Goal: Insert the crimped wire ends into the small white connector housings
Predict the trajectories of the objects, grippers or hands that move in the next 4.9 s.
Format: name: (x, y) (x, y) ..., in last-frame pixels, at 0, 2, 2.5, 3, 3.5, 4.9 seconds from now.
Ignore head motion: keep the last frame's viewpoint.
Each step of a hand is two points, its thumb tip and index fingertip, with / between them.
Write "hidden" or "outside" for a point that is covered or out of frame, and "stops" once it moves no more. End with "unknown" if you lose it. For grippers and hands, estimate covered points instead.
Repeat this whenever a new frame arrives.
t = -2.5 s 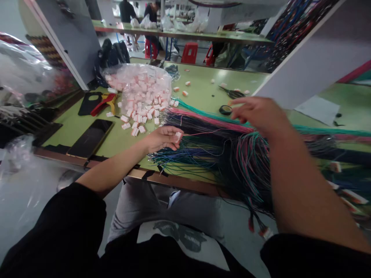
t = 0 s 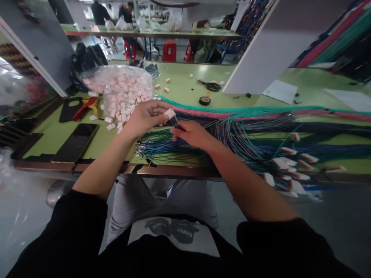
white connector housing: (170, 114) (193, 104) (204, 105) (207, 102) (208, 105) (213, 104)
black tape roll: (205, 100) (206, 101) (204, 119) (204, 120) (205, 121) (202, 111)
pink crimped wire: (175, 124) (192, 115) (198, 115) (201, 113) (203, 115) hidden
left hand: (168, 115)/(169, 107) (191, 119)/(190, 120) (193, 122)/(194, 123) (196, 123)/(196, 122) (196, 119)/(197, 126) (202, 116)/(197, 121)
right hand: (171, 131)/(173, 139) (208, 106)/(204, 106) (211, 128)/(203, 128) (212, 126)/(206, 129) (208, 126)/(204, 129) (206, 119)/(201, 122)

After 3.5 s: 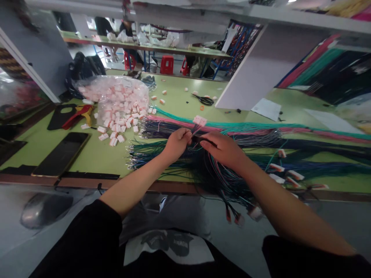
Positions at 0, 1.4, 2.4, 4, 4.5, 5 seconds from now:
white connector housing: (200, 121) (204, 121) (212, 127) (236, 134) (255, 186) hidden
black tape roll: (197, 137) (194, 127) (200, 135) (323, 137) hidden hidden
right hand: (200, 141)/(197, 143) (198, 134)/(193, 136) (199, 131)/(202, 135) (331, 124)/(292, 124) unknown

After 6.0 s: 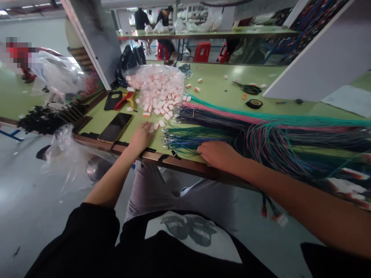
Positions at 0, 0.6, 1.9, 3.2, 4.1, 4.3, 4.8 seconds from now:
white connector housing: (152, 129) (156, 138) (178, 156) (175, 157) (180, 159) (180, 159) (183, 164)
dark green crimped wire: hidden (221, 141) (187, 164) (179, 160) (188, 162) (188, 163) (187, 166)
left hand: (151, 132)/(152, 126) (157, 140)/(157, 135) (177, 153)/(180, 152) (175, 156)/(178, 151) (178, 159)/(183, 152) (179, 159)/(183, 153) (185, 159)/(188, 159)
right hand: (204, 155)/(202, 158) (222, 144)/(218, 148) (191, 163)/(189, 174) (183, 159)/(177, 162) (193, 163)/(190, 169) (194, 162)/(191, 170) (191, 165)/(186, 170)

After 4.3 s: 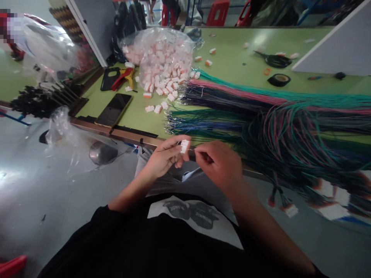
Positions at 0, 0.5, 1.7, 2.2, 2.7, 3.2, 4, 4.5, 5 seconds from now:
white connector housing: (184, 146) (188, 151) (187, 154) (186, 149) (184, 142) stops
blue crimped wire: hidden hidden (216, 116) (232, 107) (227, 118) (238, 121) (191, 137) (194, 146) (193, 147)
left hand: (184, 146)/(189, 139) (190, 146)/(193, 146) (187, 152)/(190, 147) (187, 149)/(189, 142) (186, 143)/(187, 136) stops
right hand: (200, 149)/(196, 158) (196, 152)/(191, 157) (220, 116)/(216, 119) (231, 105)/(227, 100) (229, 116)/(222, 119) (242, 120)/(240, 125) (194, 137)/(189, 142) (200, 143)/(198, 148) (200, 144)/(198, 149)

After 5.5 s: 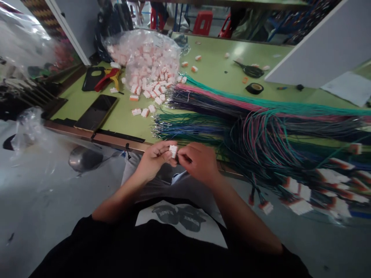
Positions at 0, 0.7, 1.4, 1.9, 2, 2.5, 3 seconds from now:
white connector housing: (173, 151) (173, 151) (174, 138) (174, 138) (175, 138) (178, 140) (185, 132)
green crimped wire: hidden (182, 123) (184, 137) (183, 139) (183, 139) (184, 141) hidden
left hand: (176, 152)/(176, 145) (175, 152)/(177, 144) (175, 139)/(177, 130) (177, 138)/(178, 130) (178, 139)/(178, 131) (181, 141)/(180, 133) (184, 132)/(191, 126)
right hand: (181, 152)/(179, 158) (186, 124)/(182, 126) (190, 136)/(188, 143) (188, 140)/(189, 147) (187, 140)/(189, 147) (187, 140)/(186, 145) (223, 110)/(218, 110)

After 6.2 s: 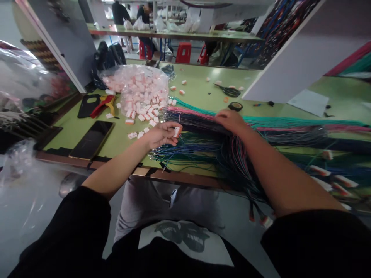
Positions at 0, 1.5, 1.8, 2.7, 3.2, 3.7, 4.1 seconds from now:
white connector housing: (177, 132) (180, 136) (180, 136) (182, 138) (184, 140) (181, 135) (181, 136)
left hand: (177, 133)/(181, 127) (181, 137)/(185, 131) (180, 137)/(186, 131) (186, 139)/(185, 134) (186, 142)/(187, 137) (183, 137)/(185, 132) (182, 138)/(184, 131)

